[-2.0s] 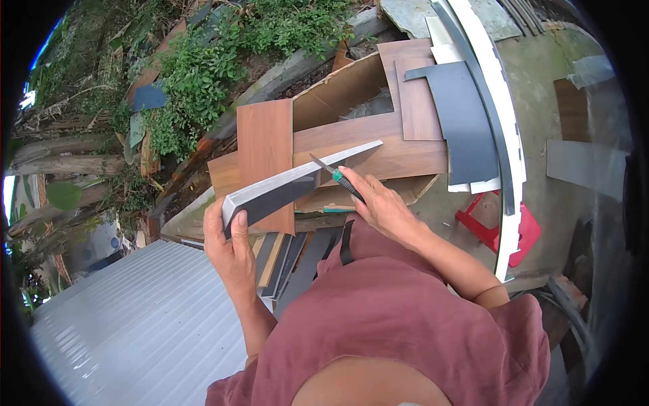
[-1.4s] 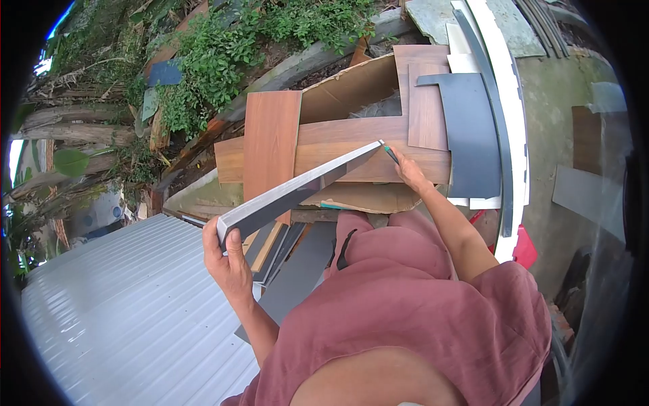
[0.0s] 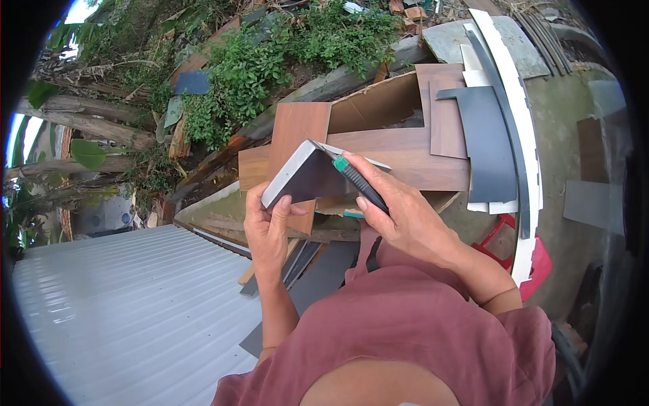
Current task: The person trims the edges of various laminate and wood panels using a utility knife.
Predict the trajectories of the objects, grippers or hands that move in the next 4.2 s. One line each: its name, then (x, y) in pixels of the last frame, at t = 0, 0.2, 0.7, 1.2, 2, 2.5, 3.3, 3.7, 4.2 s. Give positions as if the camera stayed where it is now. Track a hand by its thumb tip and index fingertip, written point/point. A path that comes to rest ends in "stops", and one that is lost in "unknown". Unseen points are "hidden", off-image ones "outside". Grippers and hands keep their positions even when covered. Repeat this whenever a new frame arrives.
green and black utility knife: (347, 168) (355, 170) (391, 170) (399, 175) (416, 160) (425, 139) (482, 150) (530, 169) (513, 188)
narrow dark gray panel: (319, 178) (322, 178) (328, 170) (333, 168) (385, 111) (390, 119) (334, 114) (386, 117) (464, 161)
left hand: (287, 194)/(278, 184) (289, 196)/(281, 184) (286, 184)/(277, 175) (294, 186)/(282, 175) (392, 136)/(371, 104) (391, 145)/(372, 113) (245, 108)/(253, 94) (227, 93)/(242, 72) (423, 81)/(431, 88)
right hand: (364, 206)/(353, 151) (373, 203)/(363, 152) (399, 186)/(395, 164) (406, 186)/(402, 170) (453, 191)/(430, 138) (461, 172)/(433, 129) (480, 169)/(487, 151) (521, 178)/(529, 173) (504, 202)/(507, 200)

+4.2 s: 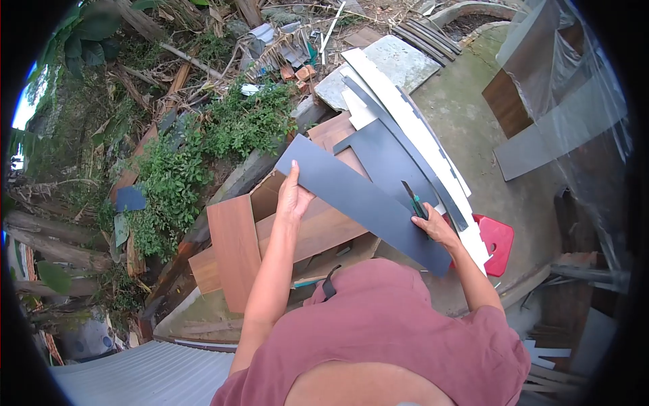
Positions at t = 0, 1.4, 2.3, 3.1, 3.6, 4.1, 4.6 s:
green and black utility knife: (417, 202) (418, 131) (263, 215) (237, 198) (299, 217) (325, 188) (249, 205)
narrow dark gray panel: (365, 203) (393, 124) (408, 135) stops
reddish brown wood panel: (235, 251) (235, 251) (242, 257) (228, 263) (222, 251) (237, 220) (249, 236)
left hand: (294, 161)/(307, 160) (282, 296)/(285, 299) (244, 315)/(251, 317) (205, 311)/(216, 312) (147, 262)/(155, 265) (186, 219)/(180, 236) (207, 240)/(198, 253)
right hand: (413, 219)/(418, 214) (417, 139)/(424, 134) (262, 221)/(268, 219) (236, 205)/(243, 201) (294, 222)/(298, 221) (327, 202)/(335, 182) (277, 236)/(260, 195)

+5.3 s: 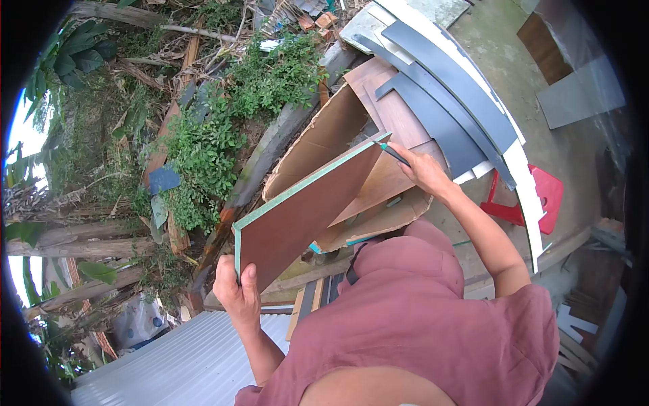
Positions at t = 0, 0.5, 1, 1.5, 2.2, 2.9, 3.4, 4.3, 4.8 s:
green and black utility knife: (388, 150) (384, 134) (401, 140) (396, 153) (407, 166) (272, 212) (344, 186) (397, 162) (228, 177)
reddish brown wood panel: (302, 211) (296, 214) (290, 222) (275, 237) (275, 232) (271, 231) (283, 224) (280, 207) (266, 227)
left hand: (253, 260)/(244, 265) (246, 266)/(241, 269) (235, 278)/(233, 274) (245, 305)/(184, 271) (242, 247)/(224, 246) (244, 234)/(227, 241) (248, 228)/(232, 235) (252, 213)/(231, 216) (267, 199)/(245, 203)
right hand: (403, 167)/(391, 144) (397, 147)/(388, 130) (409, 154)/(407, 137) (403, 165)/(402, 147) (413, 179)/(412, 162) (299, 235)/(282, 195) (360, 200)/(346, 177) (403, 179)/(398, 158) (258, 198)/(221, 169)

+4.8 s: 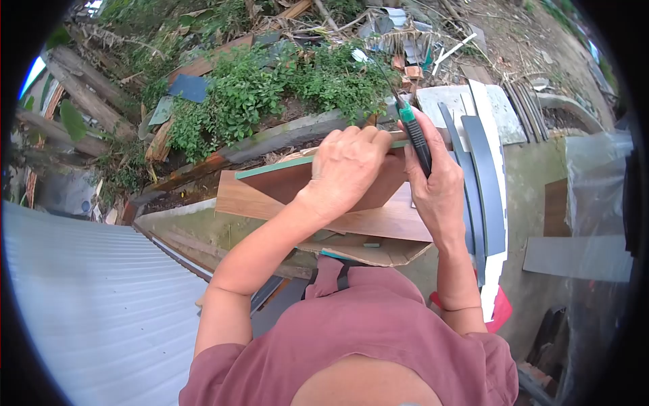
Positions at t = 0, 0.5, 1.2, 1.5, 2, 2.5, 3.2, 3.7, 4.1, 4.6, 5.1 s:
green and black utility knife: (410, 121) (400, 104) (400, 177) (466, 147) (494, 139) (496, 147) (466, 212) (436, 221) (399, 207) (381, 181) (385, 178)
reddish brown wood panel: (319, 183) (315, 186) (401, 156) (412, 169) (422, 174) (398, 175) (306, 180) (325, 220) (319, 216) (305, 208) (302, 212)
left hand: (389, 158)/(376, 146) (280, 192)/(254, 150) (384, 159)/(378, 145) (394, 167)/(384, 149) (398, 175)/(389, 156) (358, 171)/(353, 155) (268, 207)/(262, 193) (269, 225)/(273, 223) (264, 230)/(267, 227) (306, 226)/(275, 207) (305, 223)/(312, 209)
right hand: (410, 150)/(418, 113) (402, 127)/(406, 96) (441, 223)/(417, 170) (489, 188)/(478, 146) (513, 177)/(506, 139) (495, 173)/(508, 142) (462, 226)/(469, 210) (431, 238)/(431, 227) (396, 219)/(394, 206) (378, 192)/(375, 186) (383, 192)/(385, 180)

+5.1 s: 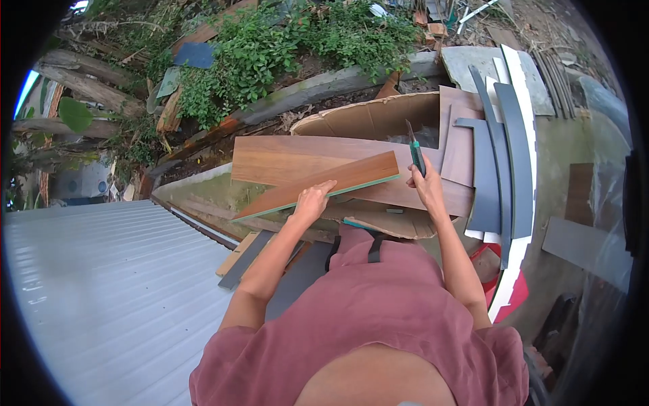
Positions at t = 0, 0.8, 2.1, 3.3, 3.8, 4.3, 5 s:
green and black utility knife: (416, 151) (409, 168) (420, 134) (517, 244) (553, 228) (550, 223) (552, 196)
reddish brown wood panel: (322, 186) (330, 173) (332, 176) (482, 189) (554, 179) (537, 154) (524, 148)
left hand: (326, 197)/(334, 182) (336, 179)/(334, 171) (339, 177)/(335, 171) (468, 157)/(468, 138) (514, 165)/(513, 136) (508, 166)/(491, 152) (371, 211)/(370, 214)
right hand: (414, 168)/(416, 153) (412, 186)/(416, 169) (421, 152)/(429, 140) (510, 252)/(517, 254) (544, 232)/(544, 235) (541, 224)/(541, 227) (544, 199)/(545, 200)

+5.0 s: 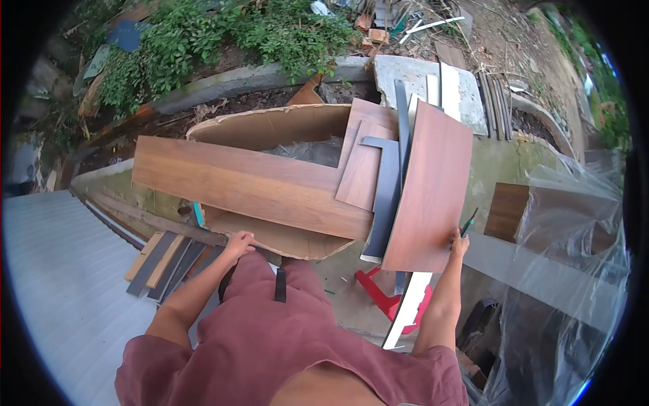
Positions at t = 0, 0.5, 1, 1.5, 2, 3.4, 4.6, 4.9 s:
green and black utility knife: (467, 225) (440, 173) (298, 139) (275, 175) (229, 192) (289, 203) hidden hidden
reddish brown wood panel: (433, 191) (283, 248) stops
wide dark gray panel: (208, 310) (208, 310) (158, 334) (145, 319) (109, 338) (74, 203) hidden hidden
left hand: (253, 234)/(254, 237) (224, 302)/(228, 305) (148, 365)/(143, 369) (126, 341)/(136, 343) (94, 360)/(103, 363) unknown
right hand: (457, 228)/(458, 228) (428, 180)/(437, 180) (288, 151)/(301, 138) (272, 186)/(277, 175) (228, 204)/(231, 194) (281, 198)/(280, 194) unknown

